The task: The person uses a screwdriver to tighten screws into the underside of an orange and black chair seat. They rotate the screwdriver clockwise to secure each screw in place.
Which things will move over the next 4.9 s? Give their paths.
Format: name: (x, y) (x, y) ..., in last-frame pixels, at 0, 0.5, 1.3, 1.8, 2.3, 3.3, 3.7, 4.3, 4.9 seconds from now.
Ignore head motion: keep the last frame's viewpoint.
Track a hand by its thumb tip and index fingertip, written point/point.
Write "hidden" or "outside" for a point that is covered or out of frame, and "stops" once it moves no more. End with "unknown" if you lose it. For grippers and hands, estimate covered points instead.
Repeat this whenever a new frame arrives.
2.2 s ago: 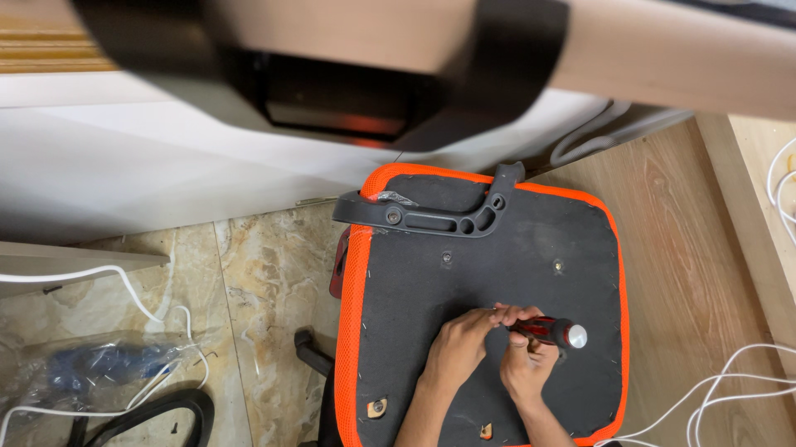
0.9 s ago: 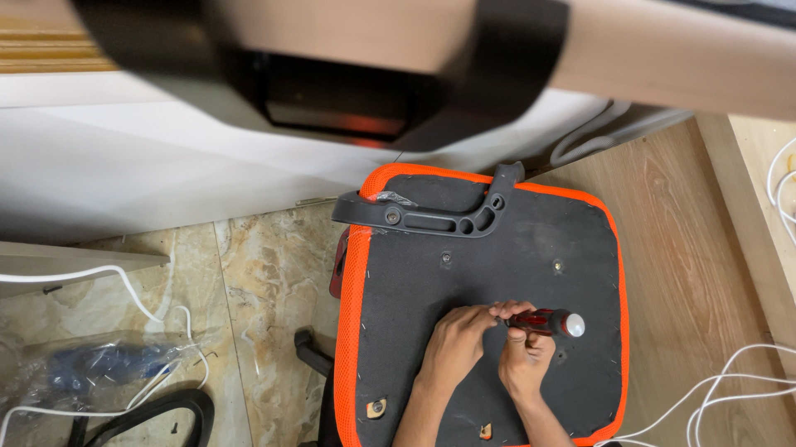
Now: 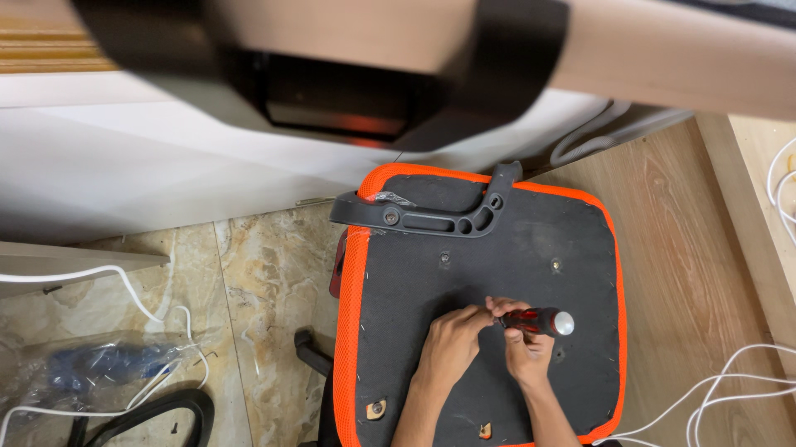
red and black screwdriver: (532, 320) (546, 332) (534, 336) (541, 332) (535, 334) (549, 315) (545, 326) (529, 317) (541, 322)
left hand: (477, 324)/(492, 315) (478, 328)/(495, 315) (485, 323)/(495, 317) (494, 323)/(499, 315) (521, 326)/(510, 313) (500, 314)/(500, 303) (491, 315)/(494, 317) (484, 314)/(493, 315) (491, 317)/(502, 310)
right hand: (510, 332)/(501, 308) (518, 342)/(519, 320) (516, 348)/(513, 323) (523, 343)/(522, 322) (517, 346)/(509, 319) (535, 331)/(542, 301) (538, 355)/(517, 335) (518, 333)/(505, 316) (528, 335)/(522, 312)

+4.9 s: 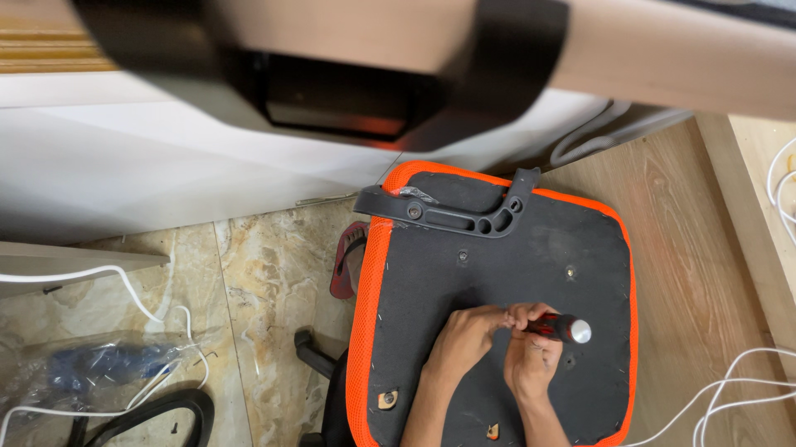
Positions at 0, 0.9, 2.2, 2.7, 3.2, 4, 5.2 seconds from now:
right hand: (538, 340)/(531, 317) (542, 332)/(518, 308) (565, 342)/(535, 307) (545, 339)/(539, 313) (551, 340)/(534, 315) (559, 342)/(548, 312) (542, 333)/(528, 315)

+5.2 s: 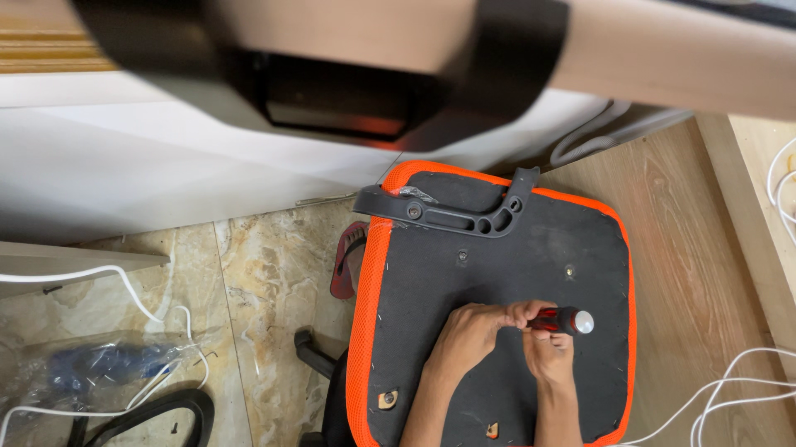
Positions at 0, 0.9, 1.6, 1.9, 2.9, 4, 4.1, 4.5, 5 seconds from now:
left hand: (501, 319)/(513, 316) (504, 321)/(512, 317) (507, 320)/(513, 316) (508, 318)/(514, 312) (534, 332)/(522, 302) (552, 335)/(540, 315) (538, 333)/(529, 309) (505, 321)/(513, 321) (502, 319)/(513, 318)
right hand: (541, 333)/(527, 315) (538, 336)/(529, 315) (538, 331)/(526, 313) (538, 332)/(522, 307) (543, 334)/(538, 310) (557, 342)/(540, 320) (554, 340)/(543, 318) (564, 340)/(547, 314) (546, 339)/(535, 322)

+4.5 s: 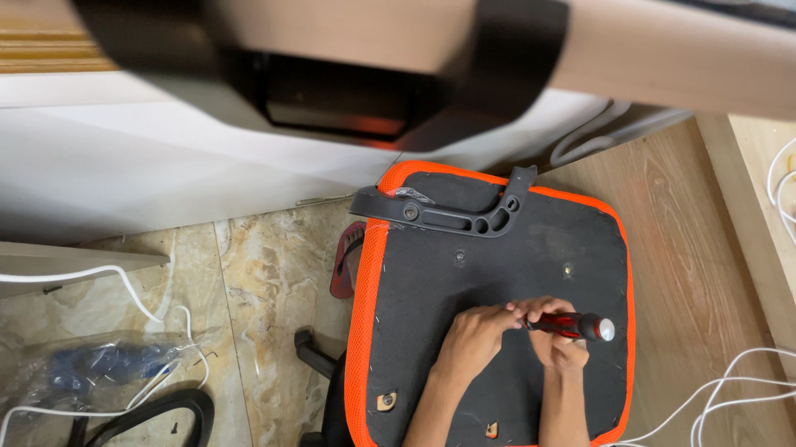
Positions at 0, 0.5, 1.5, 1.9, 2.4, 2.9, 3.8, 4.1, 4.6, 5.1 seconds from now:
red and black screwdriver: (565, 324) (557, 324) (556, 322) (549, 319) (545, 326) (543, 320) (547, 313) (552, 317) (546, 321) (544, 331)
left hand: (504, 320)/(512, 320) (501, 318)/(512, 317) (499, 317)/(505, 322) (501, 316)/(509, 315) (499, 321)/(508, 322) (492, 318)/(503, 322) (490, 317)/(499, 320) (498, 320)/(506, 319) (486, 320)/(496, 321) (485, 323)/(499, 323)
right hand: (563, 339)/(546, 313) (545, 338)/(534, 321) (567, 342)/(532, 326) (554, 342)/(529, 309) (544, 343)/(523, 327) (540, 337)/(520, 306) (535, 328)/(521, 306) (538, 333)/(525, 311) (544, 340)/(522, 311) (534, 346)/(519, 329)

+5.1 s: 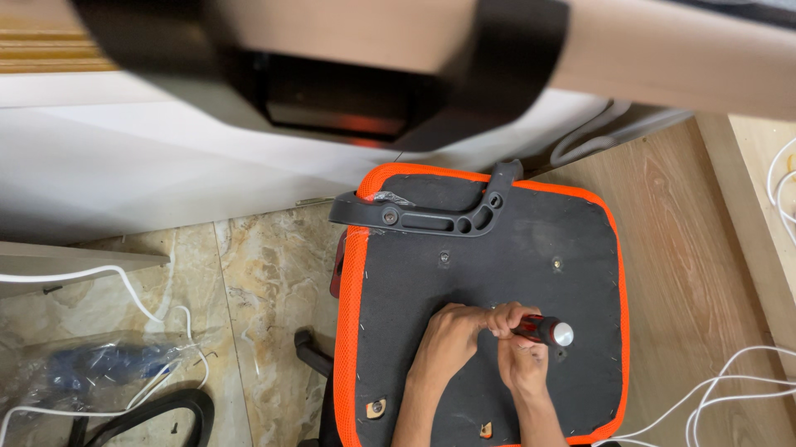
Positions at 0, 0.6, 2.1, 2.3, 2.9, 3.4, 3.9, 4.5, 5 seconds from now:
red and black screwdriver: (535, 328) (546, 327) (537, 327) (535, 327) (537, 324) (533, 326) (538, 315) (536, 314) (548, 286)
orange and black chair seat: (481, 312) (481, 312) (481, 312) (481, 312) (481, 312) (481, 312) (481, 312) (475, 310) (467, 304)
left hand: (477, 320)/(491, 320) (476, 319)/(493, 319) (473, 320)/(490, 321) (473, 321)/(490, 318) (473, 321)/(490, 321) (472, 325)/(488, 322) (474, 319)/(492, 311) (485, 318)/(495, 319) (424, 290)/(419, 270)
right hand: (524, 344)/(510, 326) (540, 343)/(521, 331) (536, 341)/(508, 314) (525, 336)/(510, 332) (541, 341)/(515, 308) (526, 334)/(509, 325) (536, 333)/(519, 306) (539, 338)/(520, 302) (535, 297)/(532, 271)

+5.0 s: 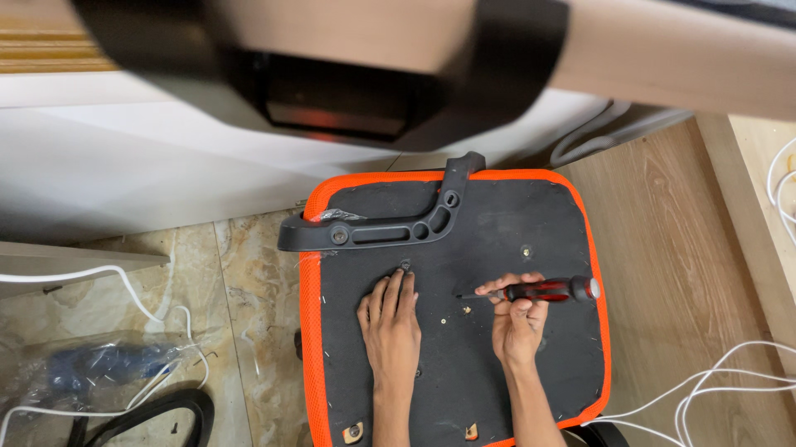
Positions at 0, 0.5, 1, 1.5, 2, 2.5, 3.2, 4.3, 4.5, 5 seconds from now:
red and black screwdriver: (537, 292) (515, 298) (503, 272) (503, 273) (501, 275) (498, 273) (489, 270) (558, 226) (580, 222) (579, 214)
orange and black chair seat: (456, 310) (453, 309) (453, 308) (453, 308) (453, 309) (452, 307) (446, 304) (435, 301) stops
left hand: (413, 297)/(408, 276) (413, 290)/(399, 264) (405, 275)/(395, 260) (406, 266)/(395, 255) (404, 267)/(391, 259) (406, 260)/(389, 255) (394, 268)/(384, 258) (472, 274)/(467, 263) (467, 281)/(470, 265) (460, 283)/(462, 264)
right hand: (524, 304)/(522, 277) (486, 307)/(479, 276) (468, 288)/(469, 266) (476, 288)/(474, 279) (471, 295)/(469, 285) (469, 293)/(468, 283) (461, 293)/(457, 281) (518, 237)/(532, 218) (542, 229)/(556, 211) (542, 222)/(552, 207)

